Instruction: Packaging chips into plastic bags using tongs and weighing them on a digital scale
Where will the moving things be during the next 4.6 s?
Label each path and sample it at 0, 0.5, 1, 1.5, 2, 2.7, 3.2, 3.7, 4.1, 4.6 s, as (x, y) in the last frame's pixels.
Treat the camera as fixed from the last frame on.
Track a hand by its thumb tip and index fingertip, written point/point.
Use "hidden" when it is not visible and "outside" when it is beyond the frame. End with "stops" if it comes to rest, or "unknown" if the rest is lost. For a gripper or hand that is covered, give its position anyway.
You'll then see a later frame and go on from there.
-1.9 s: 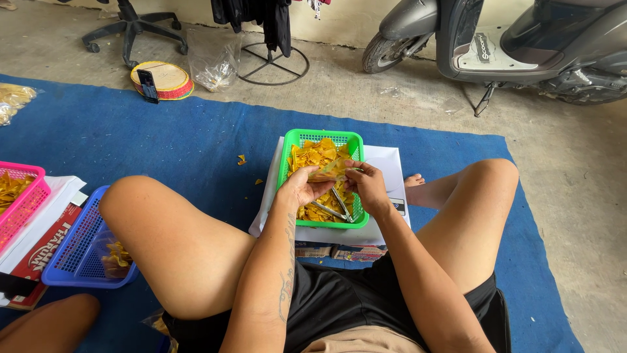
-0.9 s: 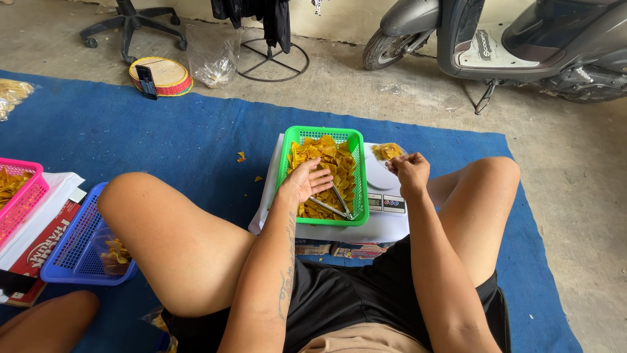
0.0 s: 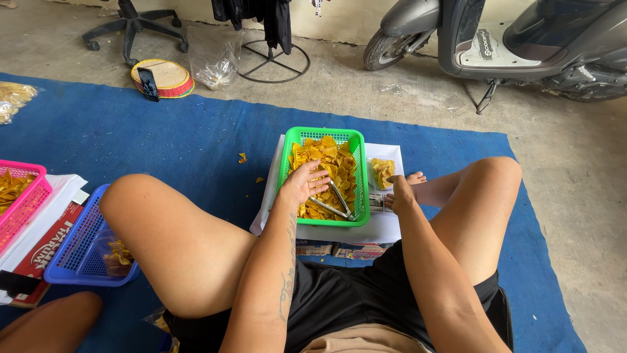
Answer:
clear plastic bag of chips: (382, 173) (382, 173) (389, 156) (322, 163) (285, 157) (274, 157) (265, 157) (278, 150) (277, 150) (264, 157)
metal tongs: (337, 205) (337, 205) (337, 205) (337, 205) (325, 196) (329, 189) (339, 161) (329, 167) (333, 165) (342, 157)
left hand: (319, 158)/(315, 166) (319, 157)/(315, 166) (323, 158)/(323, 171) (311, 150)/(311, 156) (287, 145)/(272, 158) (278, 145)/(262, 162) (267, 147)/(252, 161) (283, 142)/(270, 145) (286, 144)/(270, 145) (266, 147)/(252, 161)
right hand: (390, 179)/(404, 186) (390, 179)/(399, 189) (396, 161)/(398, 163) (331, 170)/(332, 176) (324, 215)/(334, 197) (327, 199)/(346, 189) (350, 176)/(355, 174) (341, 178)/(344, 178) (345, 176)/(347, 176) (356, 170)/(356, 175)

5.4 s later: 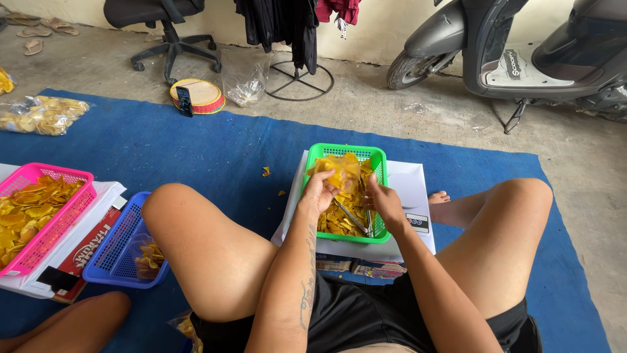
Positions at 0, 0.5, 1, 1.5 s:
clear plastic bag of chips: (336, 171) (380, 178) (407, 192) (408, 193)
left hand: (335, 166)/(331, 165) (353, 175)/(354, 179) (341, 170)/(339, 175) (341, 171)/(338, 175)
right hand: (370, 174)/(371, 189) (399, 178)/(398, 175) (415, 205)/(415, 207) (416, 198)/(429, 210)

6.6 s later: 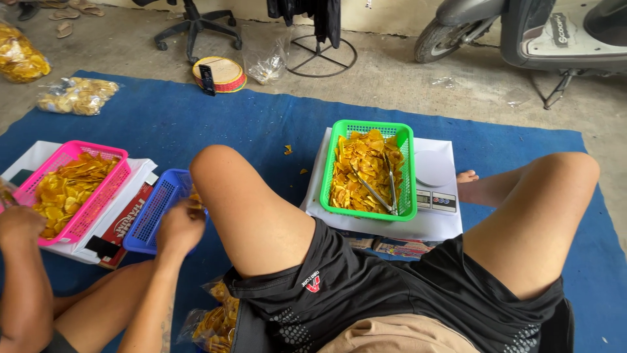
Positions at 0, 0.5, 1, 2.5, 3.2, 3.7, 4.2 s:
clear plastic bag of chips: (194, 201) (190, 214) stops
metal tongs: (382, 190) (382, 190) (382, 190) (373, 186) (372, 184) (404, 161) (383, 163)
clear plastic bag: hidden hidden (381, 178) (353, 142) (349, 138) (333, 130) (343, 132)
left hand: (74, 197)/(124, 183) (263, 141)/(261, 121) (387, 167)/(381, 160) (344, 149)/(345, 145) (341, 145)/(339, 143) (339, 140)/(336, 143) (344, 145)/(341, 150)

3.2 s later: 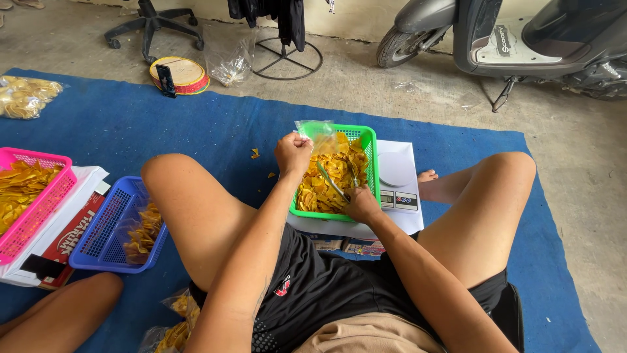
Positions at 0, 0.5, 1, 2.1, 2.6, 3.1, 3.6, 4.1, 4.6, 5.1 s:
metal tongs: (341, 181) (370, 157) (351, 158) (371, 156) (379, 153) (344, 164) (351, 159) (344, 161) (350, 155) (364, 146)
clear plastic bag: (317, 136) (301, 128) (312, 130) (343, 131) (347, 125) (319, 141) (319, 134) (318, 137) (327, 138) (325, 130)
left hand: (310, 144)/(308, 142) (308, 138)/(306, 142) (313, 143)/(310, 148) (350, 158)/(352, 162) (358, 142)/(344, 146) (326, 127)/(322, 131) (319, 123)/(313, 125) (332, 136)/(314, 132) (334, 133)/(326, 132) (308, 124)/(315, 121)
right hand: (346, 206)/(348, 201) (377, 157)/(371, 166) (371, 157)/(367, 168) (372, 159)/(370, 163) (374, 160)/(378, 155) (347, 174)/(350, 169) (356, 168)/(359, 165) (349, 173)/(352, 170) (352, 170)/(355, 167) (366, 162)/(368, 161)

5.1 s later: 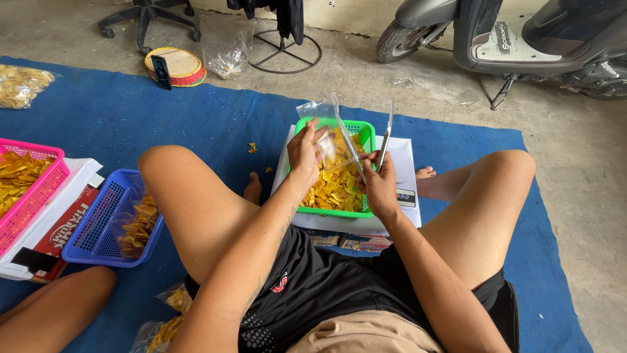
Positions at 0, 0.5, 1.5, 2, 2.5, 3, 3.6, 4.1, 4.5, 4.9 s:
metal tongs: (366, 144) (351, 150) (346, 157) (344, 157) (344, 157) (340, 156) (340, 157) (361, 145) (347, 176) (352, 177)
clear plastic bag: (324, 126) (325, 133) (306, 136) (306, 138) (301, 134) (312, 138) (302, 134) (265, 124) (272, 132) (277, 133)
left hand: (308, 119)/(314, 117) (308, 118)/(317, 124) (296, 109)/(283, 113) (298, 111)/(288, 113) (295, 110)/(289, 108) (315, 115)/(301, 111) (296, 106)/(288, 108) (242, 103)/(244, 114) (248, 108)/(256, 118) (256, 110)/(264, 120)
right hand: (366, 159)/(368, 158) (353, 164)/(354, 162) (353, 166)/(354, 164) (350, 169)/(350, 168) (349, 168)/(351, 166) (347, 169)/(347, 167) (364, 158)/(347, 163) (374, 155)/(366, 150) (354, 186)/(365, 182) (358, 187)/(364, 180)

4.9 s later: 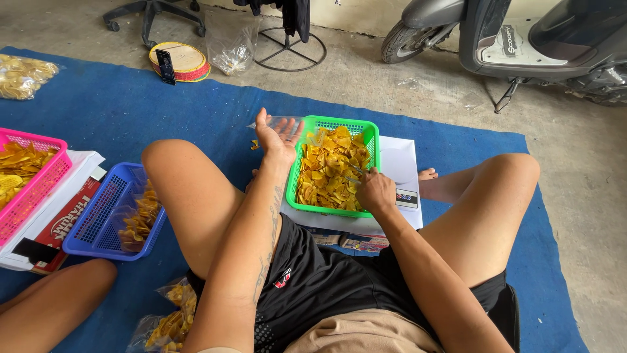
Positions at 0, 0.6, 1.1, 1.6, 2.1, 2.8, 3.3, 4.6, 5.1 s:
metal tongs: (355, 175) (355, 175) (361, 162) (368, 171) (350, 165) (350, 155) (348, 157) (347, 179) (364, 152)
clear plastic bag: (281, 128) (281, 129) (272, 124) (271, 122) (311, 126) (318, 122) (317, 133) (284, 120) (296, 122)
left hand: (261, 105)/(268, 115) (259, 105)/(267, 115) (251, 104)/(257, 111) (255, 102)/(259, 103) (298, 104)/(306, 105) (296, 102)/(294, 108) (307, 118)/(304, 121) (256, 116)/(255, 118) (267, 114)/(266, 116)
right hand: (361, 185)/(367, 179) (368, 182)/(365, 176) (373, 170)/(372, 171) (382, 169)/(382, 184) (361, 169)/(360, 182) (366, 168)/(362, 165) (367, 171)/(363, 169) (356, 185)/(360, 195) (380, 163)/(379, 162)

